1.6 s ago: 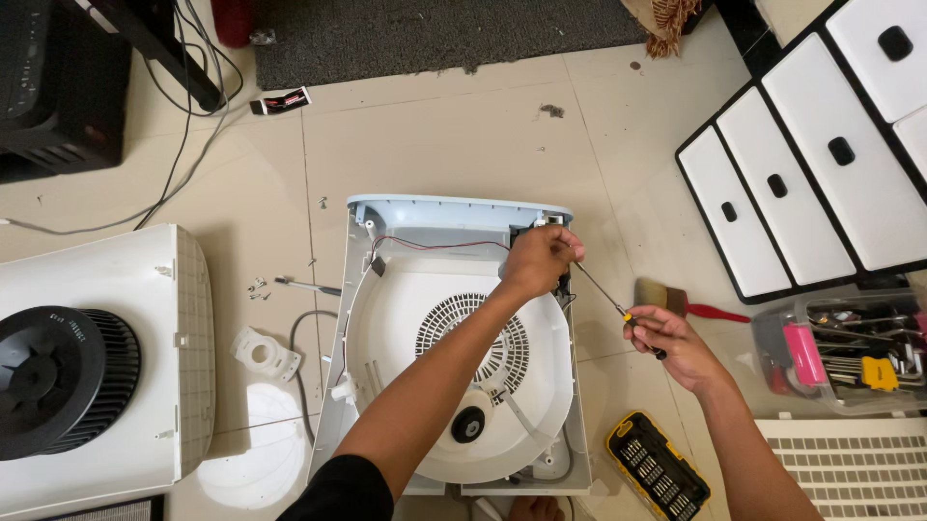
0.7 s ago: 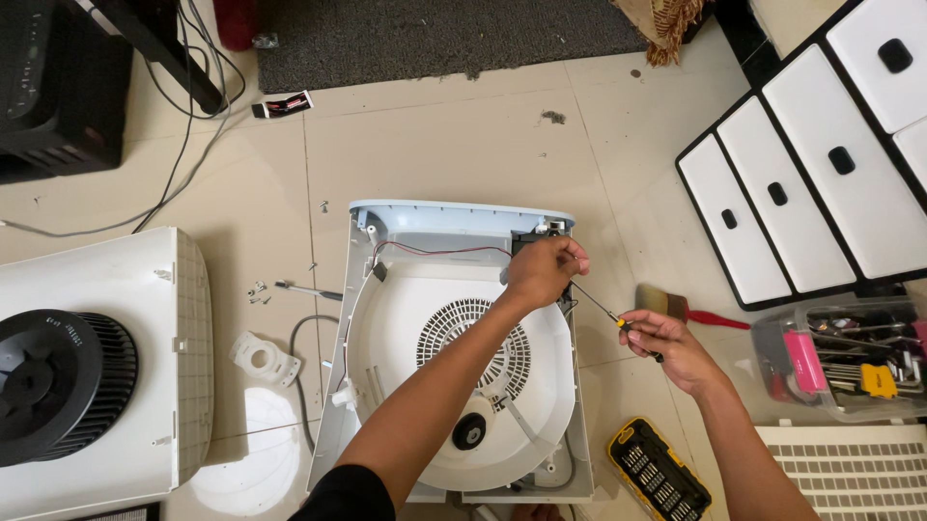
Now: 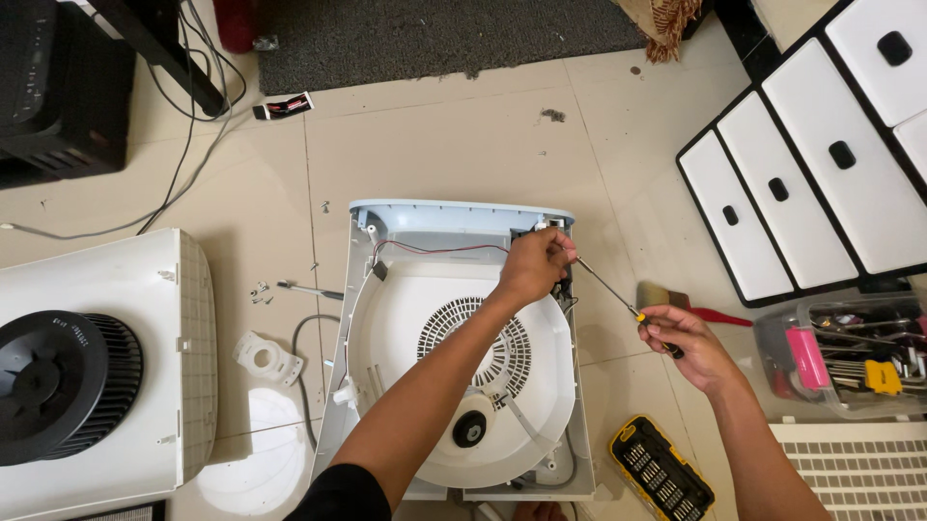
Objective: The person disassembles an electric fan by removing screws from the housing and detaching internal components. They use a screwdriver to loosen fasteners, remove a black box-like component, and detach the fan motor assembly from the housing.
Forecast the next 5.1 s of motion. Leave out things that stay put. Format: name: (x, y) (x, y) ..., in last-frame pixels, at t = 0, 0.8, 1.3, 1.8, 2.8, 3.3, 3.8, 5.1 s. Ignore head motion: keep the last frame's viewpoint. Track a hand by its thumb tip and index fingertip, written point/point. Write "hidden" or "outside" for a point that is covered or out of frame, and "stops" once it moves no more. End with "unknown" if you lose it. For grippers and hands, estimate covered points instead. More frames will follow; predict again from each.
yellow and black screwdriver: (634, 313) (641, 323) (642, 323) (641, 324) (641, 332) (646, 324) (667, 299) (611, 239)
small silver screw: (574, 258) (580, 271) (582, 273) (580, 272) (582, 279) (581, 278) (572, 272) (553, 291)
left hand: (573, 252)/(569, 253) (578, 263)/(576, 270) (581, 268)/(576, 272) (580, 266)/(575, 271) (581, 272)/(576, 277) (580, 271)/(577, 275) (566, 273)/(567, 268) (546, 292)/(555, 280)
right hand: (652, 329)/(641, 314) (667, 334)/(653, 327) (666, 334)/(651, 328) (662, 327)/(644, 338) (659, 334)/(644, 347) (663, 336)/(656, 335) (699, 320)/(697, 303) (617, 249)/(632, 240)

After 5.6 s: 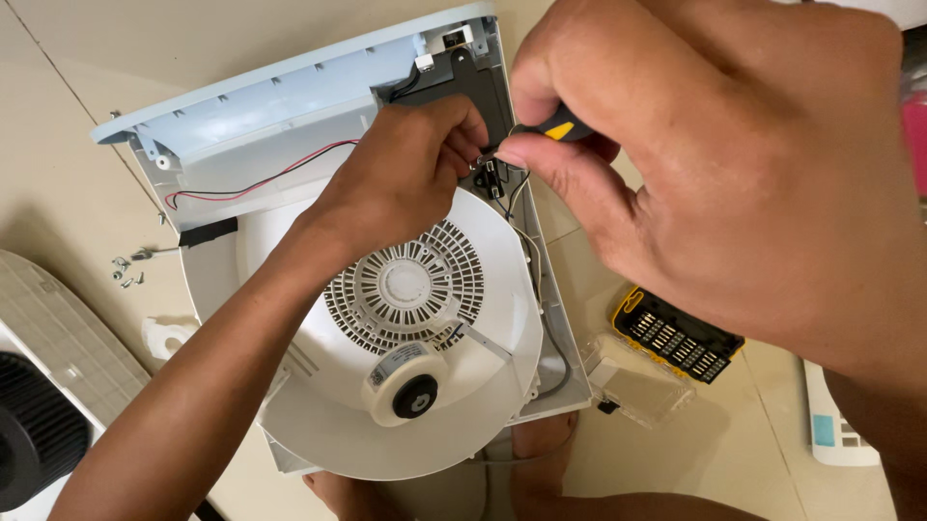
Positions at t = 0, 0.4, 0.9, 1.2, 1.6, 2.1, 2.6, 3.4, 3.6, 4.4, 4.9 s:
yellow and black screwdriver: (530, 133) (533, 146) (712, 136) (613, 137) (574, 139) (633, 164) (633, 164) hidden hidden hidden hidden
left hand: (442, 158)/(476, 145) (441, 167)/(473, 156) (472, 149)/(474, 138) (476, 153)/(465, 140) (476, 159)/(468, 146) (459, 161)/(452, 157) (440, 164)/(438, 131) (430, 206)/(430, 168) (430, 207)/(435, 168) (428, 188)/(443, 157) (429, 194)/(447, 156)
right hand: (517, 155)/(555, 106) (541, 175)/(580, 133) (748, 142)/(760, 125) (644, 151)/(670, 150) (575, 152)/(576, 136) (479, 166)/(474, 148) (471, 161)/(477, 152) (480, 175)/(465, 164) (480, 170)/(473, 169) (469, 154)/(480, 149) (478, 149)/(480, 149)

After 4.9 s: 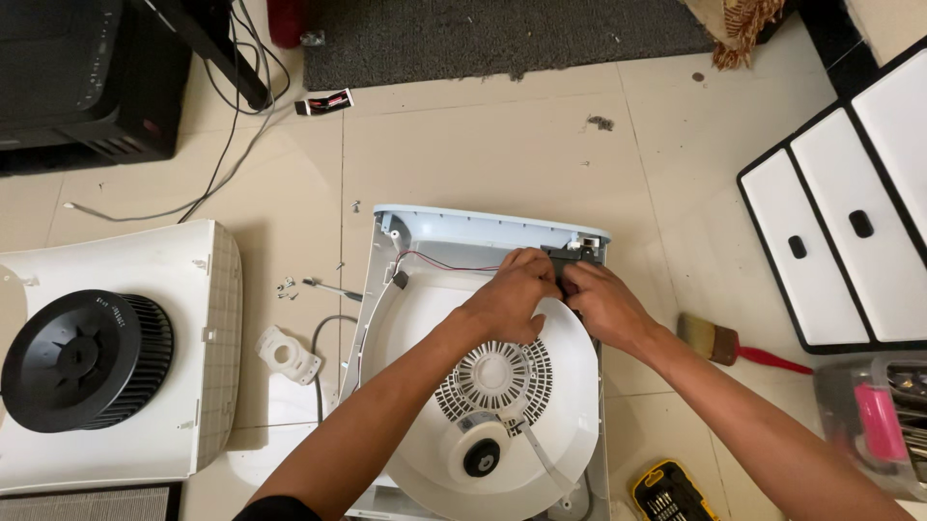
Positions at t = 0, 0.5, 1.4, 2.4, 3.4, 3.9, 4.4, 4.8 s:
yellow and black screwdriver: hidden hidden (654, 337) (681, 306) (649, 329) (656, 330) (643, 329) (629, 320)
left hand: (535, 319)/(555, 302) (527, 319)/(554, 301) (531, 318)/(556, 302) (548, 319)/(553, 314) (547, 327)/(557, 315) stops
right hand: (569, 312)/(570, 314) (586, 323)/(569, 322) (668, 359)/(672, 351) (720, 307)/(714, 297) (684, 332)/(674, 322) (691, 328)/(680, 319) (680, 331)/(671, 328) (674, 323)/(664, 319)

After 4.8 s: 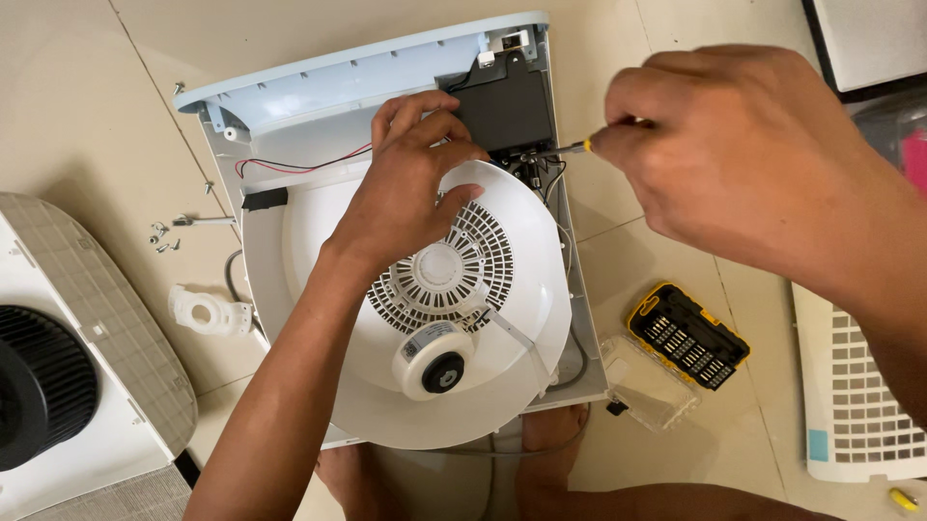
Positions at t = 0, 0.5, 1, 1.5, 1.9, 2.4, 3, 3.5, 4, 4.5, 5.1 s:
yellow and black screwdriver: (585, 145) hidden hidden hidden hidden hidden hidden hidden hidden (527, 159) (519, 183)
left hand: (472, 197)/(483, 163) (482, 202)/(502, 156) (484, 210)/(505, 169) (491, 218)/(491, 163) (497, 212)/(499, 163) (520, 191)/(536, 154) (505, 198)/(523, 159) (493, 190)/(519, 144) (475, 193)/(520, 128) (223, 20)/(223, 3) (270, 170)/(239, 155)
right hand: (649, 160)/(633, 155) (503, 167)/(472, 130) (539, 163)/(537, 115) (535, 213)/(544, 213) (558, 187)/(564, 191) (586, 179)/(595, 171) (595, 151)/(617, 157) (603, 193)/(613, 175) (599, 165)/(585, 144) (579, 200)/(567, 181) (545, 212)/(553, 198)

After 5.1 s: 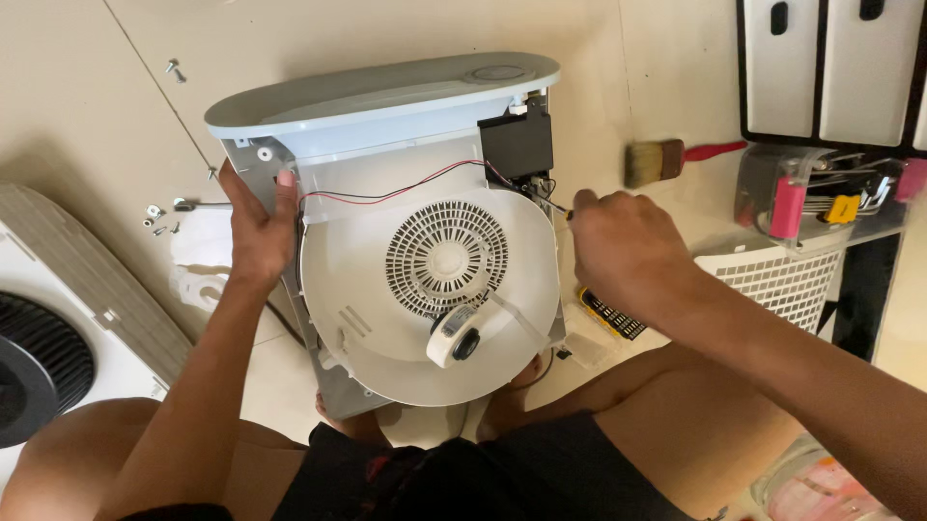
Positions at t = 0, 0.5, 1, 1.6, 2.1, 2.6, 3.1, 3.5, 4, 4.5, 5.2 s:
yellow and black screwdriver: (563, 211) (552, 203) (558, 224) (625, 334) (642, 316) (616, 311) (620, 314) (648, 300) (644, 264) (632, 273) (636, 269)
white fan housing with light blue top: (420, 242) (430, 239) (423, 261) (436, 345) (431, 378) (442, 378) (420, 384) (435, 355) (448, 352) (450, 351) (434, 347)
left hand: (287, 179)/(237, 157) (333, 76)/(306, 52) (490, 87)/(443, 93) (465, 200)/(400, 103) (444, 231)/(392, 130) (439, 226)/(387, 116) (450, 226)/(394, 122) (466, 204)/(407, 108) (463, 200)/(407, 117) (455, 196)/(400, 103) (453, 196)/(394, 114)
right hand: (589, 239)/(594, 226) (593, 244)/(583, 228) (591, 249)/(585, 240) (660, 374)/(657, 353) (664, 340)/(651, 321) (669, 354)/(673, 331) (681, 352)/(684, 332) (672, 320)/(670, 315) (670, 295)/(679, 291) (681, 305)/(705, 293) (695, 307)/(708, 284)

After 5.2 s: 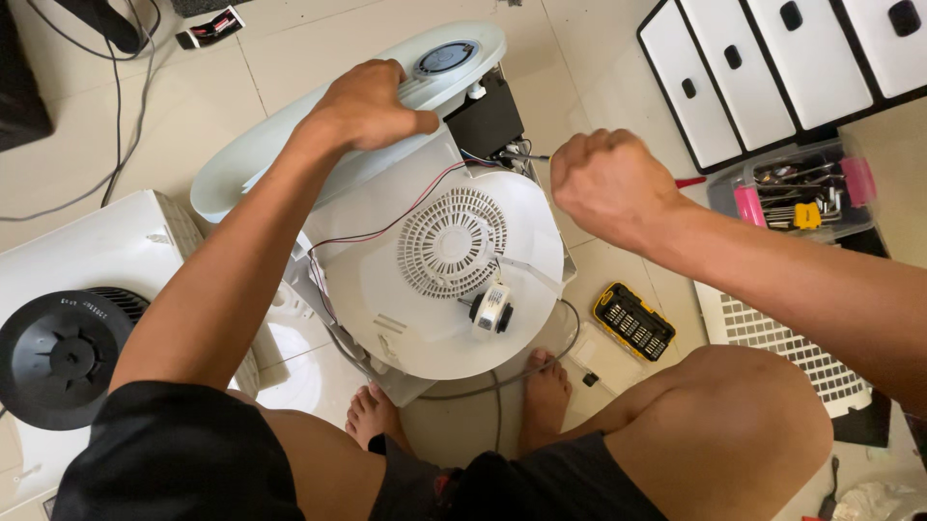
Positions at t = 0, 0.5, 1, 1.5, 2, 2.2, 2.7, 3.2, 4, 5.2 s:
right hand: (590, 181)/(592, 161) (584, 191)/(576, 165) (560, 161)/(576, 154) (567, 172)/(571, 168) (579, 180)/(584, 160) (560, 169)/(571, 179) (573, 178)/(574, 163) (586, 176)/(585, 159) (574, 177)/(578, 164) (576, 184)/(579, 174)

